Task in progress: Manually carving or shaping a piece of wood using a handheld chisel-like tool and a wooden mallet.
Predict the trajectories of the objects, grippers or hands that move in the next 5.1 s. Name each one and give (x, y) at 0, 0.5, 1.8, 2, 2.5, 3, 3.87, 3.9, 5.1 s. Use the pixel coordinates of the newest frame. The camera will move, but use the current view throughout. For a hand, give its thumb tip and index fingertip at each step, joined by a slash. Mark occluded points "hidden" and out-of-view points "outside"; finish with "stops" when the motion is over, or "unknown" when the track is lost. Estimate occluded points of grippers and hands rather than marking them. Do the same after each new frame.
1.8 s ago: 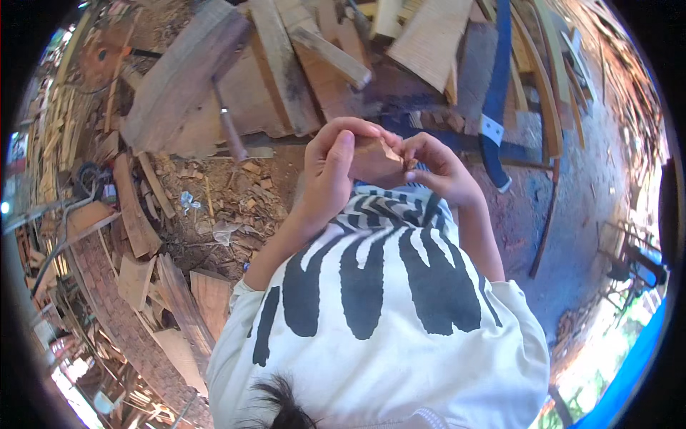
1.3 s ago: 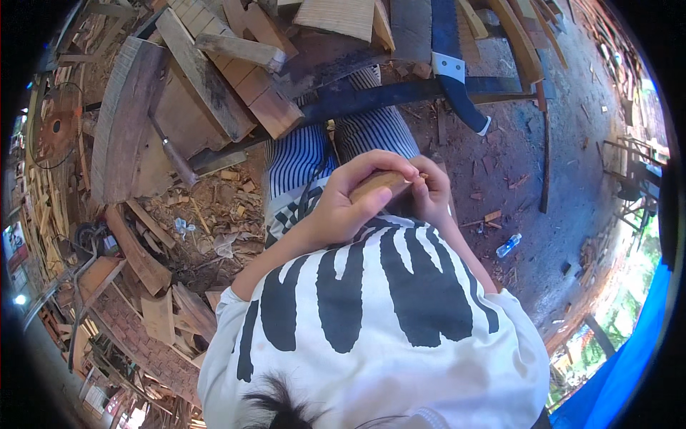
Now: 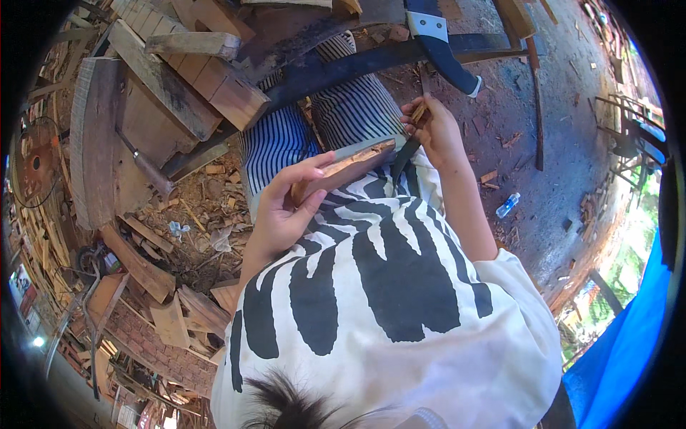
small flat wood workpiece: (345, 169) (346, 179) (324, 166) (310, 162) (325, 152) (322, 148) (322, 138) (322, 138) (179, 280)
left hand: (323, 194)/(320, 173) (326, 207)/(329, 182) (307, 191)/(301, 165) (296, 189)/(286, 161) (308, 180)/(303, 150) (304, 177)/(298, 149) (311, 165)/(296, 139) (311, 165)/(296, 139) (165, 303)/(160, 300)
right hand: (427, 95)/(414, 102) (433, 88)/(419, 89) (367, 147)/(359, 132) (350, 142)/(343, 130) (357, 136)/(344, 129) (346, 124)/(344, 125) (343, 110)/(345, 118) (342, 110)/(344, 118) (172, 164)/(168, 132)

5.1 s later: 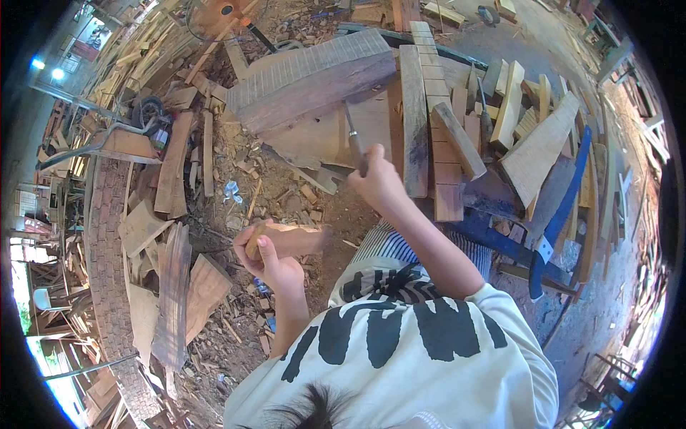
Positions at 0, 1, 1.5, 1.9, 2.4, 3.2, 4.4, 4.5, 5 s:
small flat wood workpiece: (289, 240) (348, 134) (352, 130) (349, 131) (354, 142) (359, 149) (364, 151) stops
wooden-handled chisel: (357, 148) (436, 140) (407, 98) (387, 85) (369, 78) (372, 70) (359, 97) stops
left hand: (259, 238)/(246, 230) (354, 123)/(338, 115) (344, 111)/(330, 103) (348, 114)/(333, 107) (348, 114)/(337, 107) (368, 117)/(361, 99) (375, 118)/(361, 105) (379, 119)/(366, 105) (380, 117)/(366, 108)
right hand: (354, 172)/(371, 152) (413, 135)/(421, 116) (384, 75)/(395, 78) (360, 79)/(369, 76) (337, 85)/(344, 72) (341, 78)/(348, 64) (528, 246)/(536, 245) (523, 235)/(532, 233) (450, 165)/(468, 151)

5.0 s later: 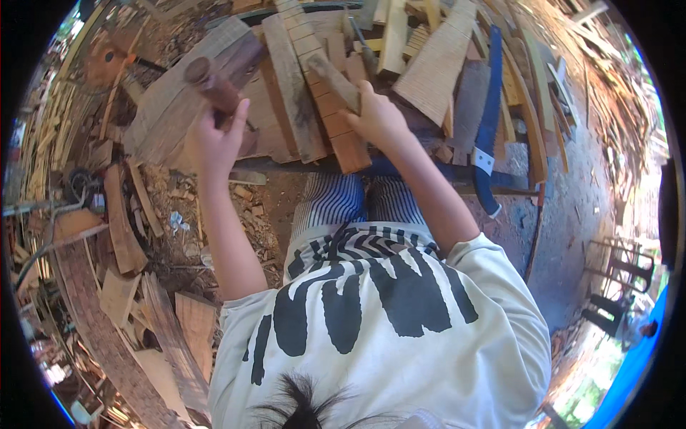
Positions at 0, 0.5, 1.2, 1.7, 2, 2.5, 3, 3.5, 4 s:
small flat wood workpiece: (245, 139) (243, 140) (244, 142) (241, 142) (240, 142) (240, 140) (224, 141) (236, 139) (239, 140)
wooden-handled chisel: (217, 90) (219, 81) (226, 80) (224, 78) (222, 76) (232, 111) (215, 54) (222, 102) (214, 118)
wooden block mallet: (337, 84) (334, 69) (307, 58) (271, 46) (235, 36) (134, 89) (160, 77) (194, 65) (151, 89)
left hand: (244, 101)/(233, 98) (247, 97)/(229, 95) (252, 101)/(233, 98) (250, 98)/(233, 92) (248, 97)/(232, 92) (248, 101)/(225, 105) (210, 129)/(196, 122) (230, 103)/(223, 99) (236, 109)/(224, 107)
right hand: (343, 115)/(361, 93) (337, 87)/(354, 78) outside outside (194, 35)/(227, 25) (145, 97)/(155, 60) outside (193, 58)/(203, 43) (184, 91)/(184, 69)

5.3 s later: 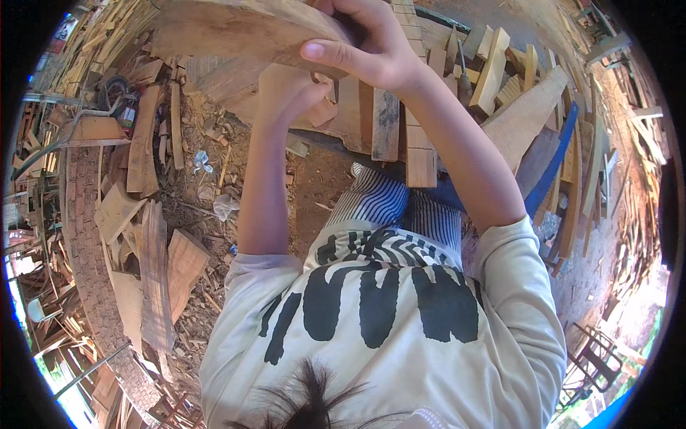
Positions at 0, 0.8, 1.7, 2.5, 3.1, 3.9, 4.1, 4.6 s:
wooden-handled chisel: (336, 89) (337, 94) (336, 99) (325, 54) (330, 53) (306, 52) (299, 47) (297, 52)
wooden block mallet: (247, 32) (241, 36) (232, 50) hidden hidden (434, 28) (446, 36) (440, 38)
left hand: (328, 75)/(322, 44) (351, 80)/(320, 36) (344, 68)/(326, 34) (346, 80)/(337, 76) (350, 82)/(344, 70) (336, 65)/(326, 66) stops
right hand: (305, 57)/(310, 30) (283, 62)/(299, 39) (278, 68)/(298, 50) outside outside/(391, 6) outside/(437, 14) outside/(444, 14) (460, 25)/(441, 20)

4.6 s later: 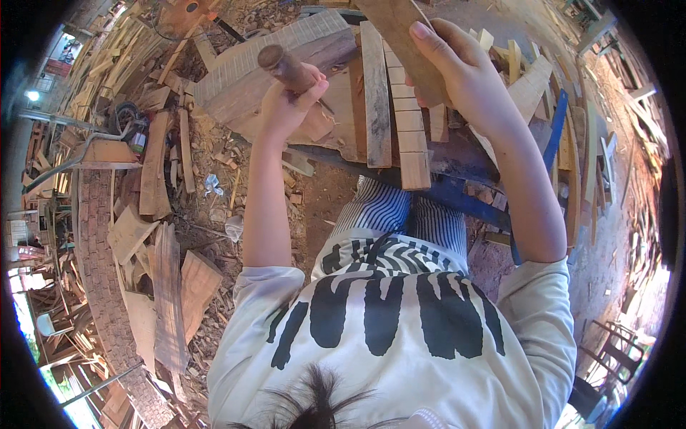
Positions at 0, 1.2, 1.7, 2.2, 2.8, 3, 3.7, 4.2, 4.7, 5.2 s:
wooden-handled chisel: (289, 73) (316, 75) (314, 80) (316, 75) (307, 73) (310, 76) (305, 70) (309, 72) (302, 74) (300, 78)
wooden block mallet: (405, 43) (380, 32) (270, 38) (276, 32) (282, 26) (283, 24) hidden hidden hidden hidden
left hand: (324, 81)/(318, 82) (336, 95)/(323, 89) (335, 96)/(324, 92) (337, 94)/(323, 92) (335, 91)/(327, 78) (335, 91)/(329, 72) (333, 89)/(324, 75) (331, 94)/(328, 76) (326, 90)/(326, 72) (326, 79)/(320, 58)
right hand: (416, 27)/(408, 27) (371, 5)/outside (292, 68)/(309, 27) (284, 6)/outside outside (308, 31)/(343, 26) outside outside outside (480, 11)/(492, 6)

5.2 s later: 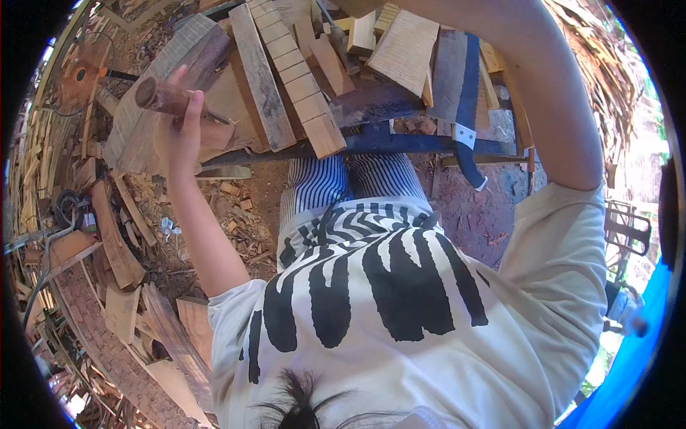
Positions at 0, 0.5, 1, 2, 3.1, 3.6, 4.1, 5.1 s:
small flat wood workpiece: (214, 133) (217, 138) (214, 139) (216, 139) (230, 144) (225, 145) (202, 184) (232, 172)
wooden-handled chisel: (174, 101) (186, 88) (189, 80) (193, 74) (210, 82) (196, 115) (212, 214) (156, 207)
wooden block mallet: hidden hidden hidden hidden (94, 108) (292, 62) (333, 77) (344, 91)
left hand: (197, 89)/(188, 71) (212, 89)/(202, 97) (216, 85)/(207, 91) (217, 86)/(207, 87) (229, 95)/(207, 101) (221, 115)/(203, 116) (222, 190)/(206, 187) (133, 213)/(142, 189)

